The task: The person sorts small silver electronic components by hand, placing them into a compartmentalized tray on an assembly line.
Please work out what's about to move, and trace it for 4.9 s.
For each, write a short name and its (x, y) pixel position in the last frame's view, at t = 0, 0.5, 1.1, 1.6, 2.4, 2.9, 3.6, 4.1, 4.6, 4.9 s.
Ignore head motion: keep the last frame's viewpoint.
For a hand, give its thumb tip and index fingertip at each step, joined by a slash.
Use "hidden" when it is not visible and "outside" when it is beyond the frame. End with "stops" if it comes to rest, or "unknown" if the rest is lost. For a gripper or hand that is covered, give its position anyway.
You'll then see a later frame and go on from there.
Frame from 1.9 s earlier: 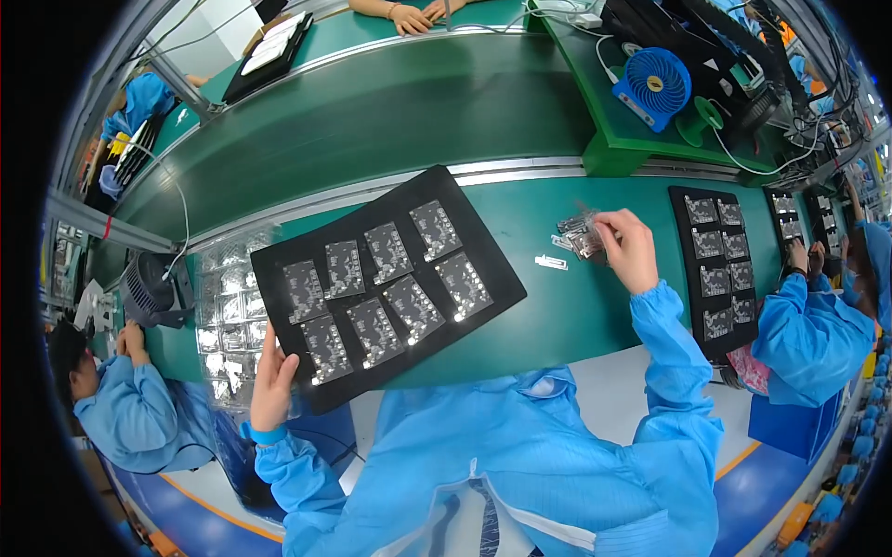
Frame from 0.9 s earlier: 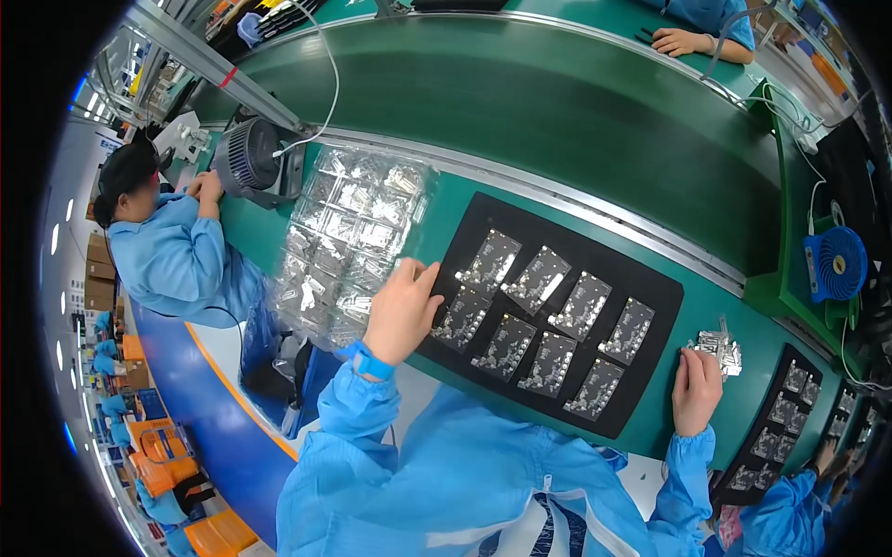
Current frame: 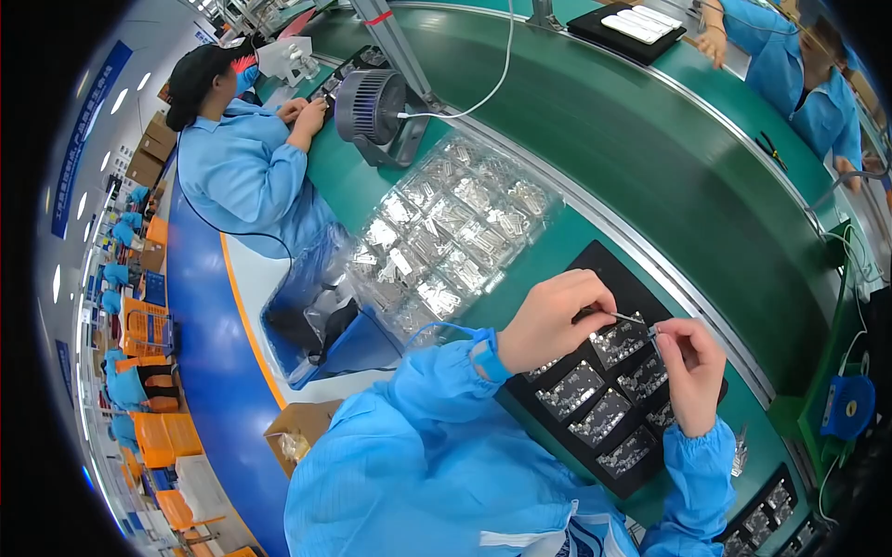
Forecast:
black circuit board: (613, 320) (610, 281) (615, 287) (594, 260) (618, 243) stops
black circuit board: (620, 343) (620, 343) (620, 343) (620, 343) (620, 343) (660, 301) (696, 318) (687, 313) (690, 314) (698, 331)
small silver metal bracket: (652, 333) (621, 311) (619, 315) (605, 234) hidden hidden hidden hidden hidden hidden
small silver metal bracket: hidden hidden hidden hidden hidden (754, 378) (712, 313) (666, 328) (664, 335) (665, 321)
left hand: (604, 319)/(604, 311) (596, 312)/(603, 310) (599, 310)/(605, 308) (600, 238)/(596, 227) (627, 283)/(652, 253) (638, 285)/(652, 267) (652, 304)/(661, 298) (638, 323)/(647, 320) (638, 327)/(646, 326) (643, 319)/(650, 313)
right hand: (659, 340)/(659, 330) (632, 313)/(630, 301) (630, 317)/(630, 305) (622, 247)/(619, 240) (753, 381)/(758, 380) (753, 382)/(756, 382) (715, 332)/(724, 323) (680, 341)/(683, 331) (679, 345)/(683, 337) (676, 341)/(682, 326)

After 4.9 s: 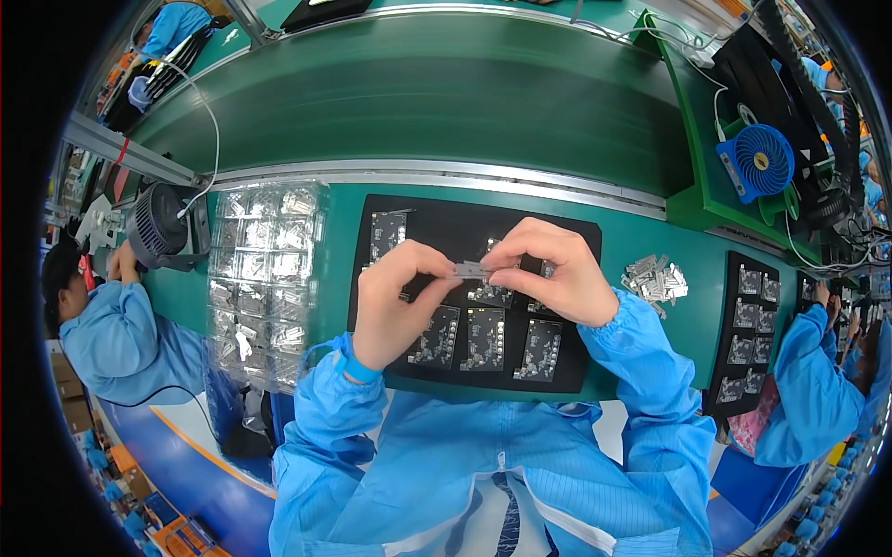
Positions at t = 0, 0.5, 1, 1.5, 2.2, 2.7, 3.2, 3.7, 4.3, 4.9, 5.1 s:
black circuit board: (467, 274) (445, 252) (468, 227) stops
black circuit board: (492, 288) (492, 288) (492, 288) (508, 250) (543, 300) (539, 277) (536, 265) (523, 244) (542, 225) stops
small silver metal bracket: (470, 269) (448, 221) hidden hidden hidden hidden hidden hidden hidden hidden hidden
small silver metal bracket: hidden hidden hidden hidden (672, 254) (541, 298) (537, 299) (511, 215) hidden hidden hidden
left hand: (450, 282)/(447, 274) (440, 232)/(434, 215) (478, 236)/(485, 202) (480, 249)/(484, 222) (498, 309)/(503, 301) (517, 303)/(527, 299) (512, 299)/(522, 297) (501, 226)/(497, 211) (544, 261)/(553, 219) (554, 264)/(560, 250) (556, 268)/(559, 261)
right hand: (498, 279)/(490, 262) (473, 223)/(468, 217) (553, 217)/(551, 203) (675, 250)/(678, 245) (670, 256)/(675, 252) (556, 299)/(552, 289) (552, 299)/(549, 292) (530, 221)/(526, 212) (655, 233)/(653, 225) (663, 253)/(665, 242) (665, 255)/(667, 244)

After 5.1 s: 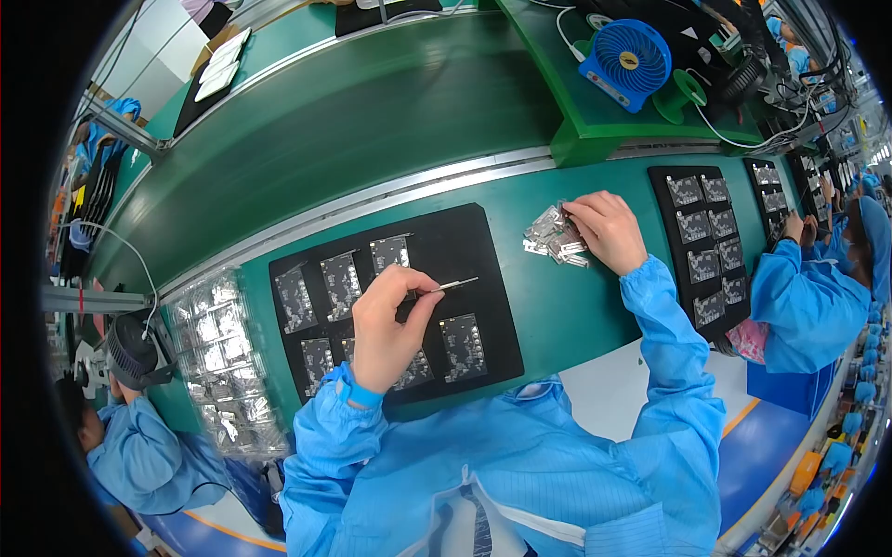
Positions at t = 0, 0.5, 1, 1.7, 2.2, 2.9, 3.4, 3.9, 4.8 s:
black circuit board: (318, 362) (318, 362) (318, 362) (318, 362) (318, 362) (318, 362) (323, 367) (322, 375) (331, 425)
small silver metal bracket: hidden hidden (546, 254) (470, 311) (456, 278) (445, 236) (445, 236) (445, 236) hidden
small silver metal bracket: hidden hidden hidden hidden hidden hidden hidden (535, 241) (367, 435)
left hand: (433, 293)/(429, 287) (435, 305)/(430, 298) (440, 310)/(438, 306) (446, 322)/(446, 322) (441, 299)/(435, 290) (378, 316)/(373, 299) (330, 370)/(303, 343) (324, 369)/(302, 352) (358, 443)/(345, 443)
right hand: (575, 221)/(571, 210) (582, 225)/(575, 212) (554, 258)/(550, 249) (480, 306)/(474, 300) (477, 284)/(462, 270) (506, 216)/(501, 209) (540, 235)/(537, 226) (541, 243)/(536, 236) (386, 422)/(374, 422)

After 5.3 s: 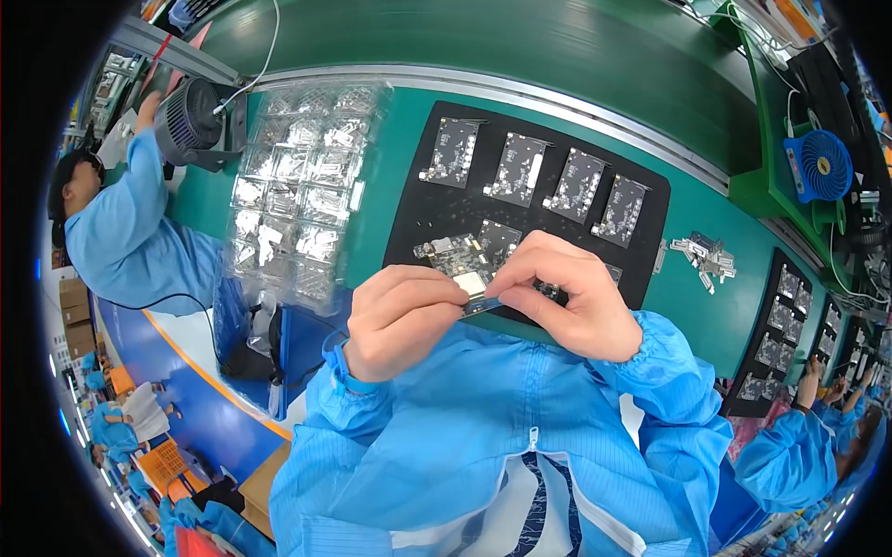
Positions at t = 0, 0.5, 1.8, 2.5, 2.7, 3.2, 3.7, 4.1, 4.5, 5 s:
black circuit board: (454, 263) (456, 261) (456, 203) stops
black circuit board: (499, 244) hidden (504, 232) (560, 254) (553, 247) (547, 250) (517, 229) (527, 214) (538, 207) (555, 196)
small silver metal bracket: (481, 305) (455, 249) hidden hidden hidden hidden hidden hidden hidden hidden
small silver metal bracket: hidden hidden (700, 231) (565, 291) (553, 293) (549, 293) (510, 202) (519, 187) hidden hidden
small silver metal bracket: (661, 256) (661, 256) (661, 256) (661, 256) (661, 256) (661, 256) (661, 256) (661, 256) (664, 219) (667, 233)
left hand: (454, 309)/(455, 306) (441, 266)/(430, 252) (490, 233)/(492, 197) (523, 288)/(532, 287) (522, 296)/(532, 296) (521, 295)/(529, 295) (497, 212)/(490, 197) (500, 203)/(501, 189) (528, 244)/(534, 207) (543, 252)/(546, 238)
right hand: (507, 297)/(494, 290) (487, 267)/(472, 244) (699, 242)/(700, 234) (589, 293)/(589, 279) (573, 293)/(572, 282) (570, 295)/(569, 282) (537, 216)/(530, 204) (592, 207)/(590, 196) (663, 237)/(670, 229) (665, 243)/(672, 234)

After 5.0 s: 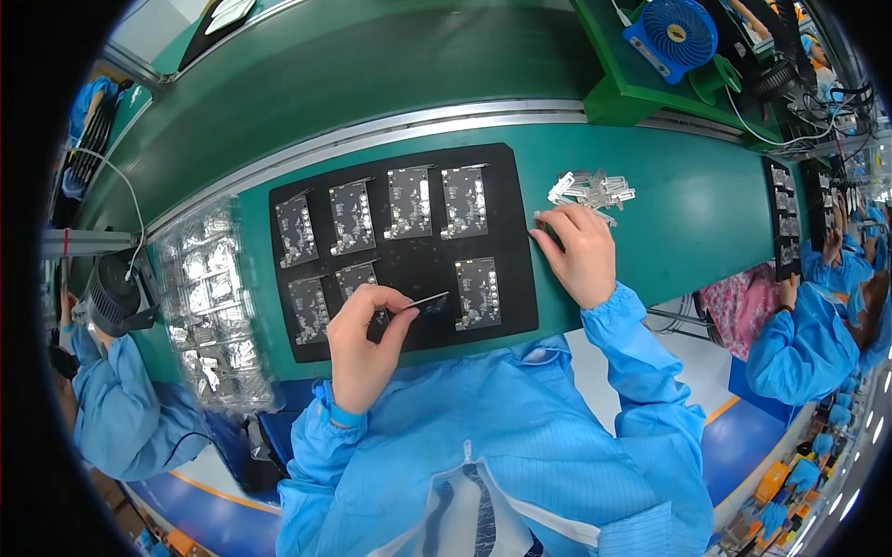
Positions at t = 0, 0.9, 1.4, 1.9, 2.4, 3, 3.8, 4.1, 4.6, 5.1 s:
black circuit board: (429, 309) (419, 294) (412, 300) (425, 299) (428, 290) (420, 270) (420, 270) (420, 270) (420, 279) (419, 286)
small silver metal bracket: (538, 223) (445, 324) (440, 330) (421, 271) (427, 258) hidden hidden hidden hidden hidden
small silver metal bracket: hidden hidden hidden hidden hidden (563, 191) (497, 300) (496, 298) (480, 261) (475, 262)
left hand: (408, 313)/(399, 303) (429, 337)/(431, 331) (425, 343)/(428, 338) (416, 288)/(407, 275) (421, 280)/(418, 263) (478, 309)/(476, 285) unknown
right hand: (543, 232)/(545, 221) (469, 317)/(453, 309) (460, 325)/(447, 317) (447, 273)/(438, 264) (523, 216)/(513, 207) (573, 199)/(575, 192) (509, 301)/(505, 294) (514, 302)/(504, 288) (502, 265)/(493, 256) (502, 267)/(496, 254)

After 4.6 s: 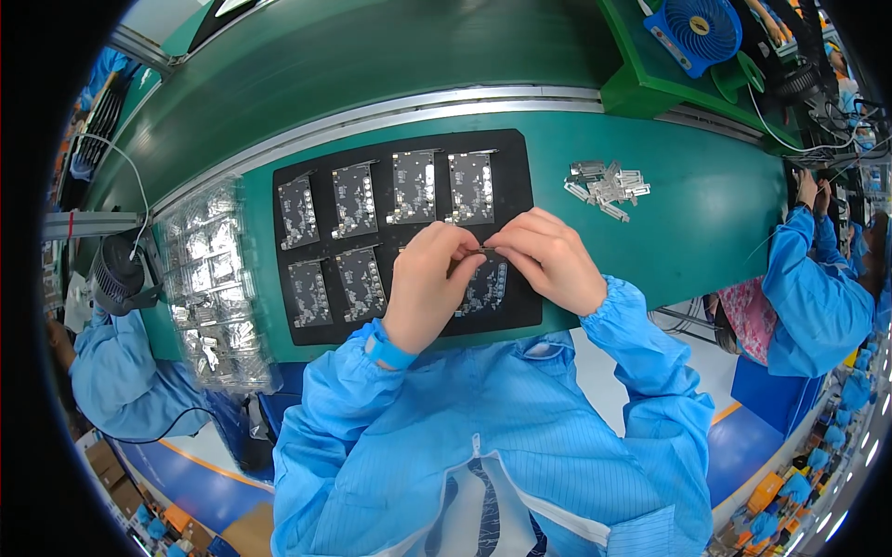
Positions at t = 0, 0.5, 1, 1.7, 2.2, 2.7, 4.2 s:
black foam tray: (406, 237) (406, 237) (402, 236) (414, 208) (598, 173) (687, 213) (520, 244)
black circuit board: (298, 212) (298, 212) (293, 211) (295, 195) (585, 71) (724, 142) (471, 153)
black circuit board: (354, 201) (354, 201) (349, 200) (353, 181) (621, 119) (722, 182) (531, 188)
black circuit board: (413, 187) (413, 187) (409, 186) (410, 167) (655, 164) (730, 225) (582, 223)
black circuit board: (471, 188) (471, 188) (466, 188) (466, 165) (682, 206) (730, 262) (618, 258)
black circuit board: (309, 292) (309, 292) (306, 294) (303, 285) (517, 127) (673, 143) (427, 231)
black circuit board: (361, 283) (361, 283) (353, 284) (363, 278) (579, 178) (688, 194) (493, 258)
black circuit board: (419, 266) (420, 273) (420, 278) (414, 258) (610, 222) (690, 241) (546, 292)
black circuit board: (484, 281) (480, 284) (478, 279) (479, 258) (648, 270) (694, 291) (585, 335)
left hand: (477, 258)/(471, 247) (468, 261)/(463, 249) (280, 293)/(273, 277) (240, 274)/(262, 260) (339, 216)/(377, 202) (391, 223)/(424, 232) (378, 194)/(380, 165)
right hand: (506, 254)/(497, 244) (506, 256)/(500, 243) (541, 267)/(542, 246) (529, 242)/(540, 181) (665, 287)/(687, 255) (696, 312)/(717, 299) (612, 330)/(635, 293)

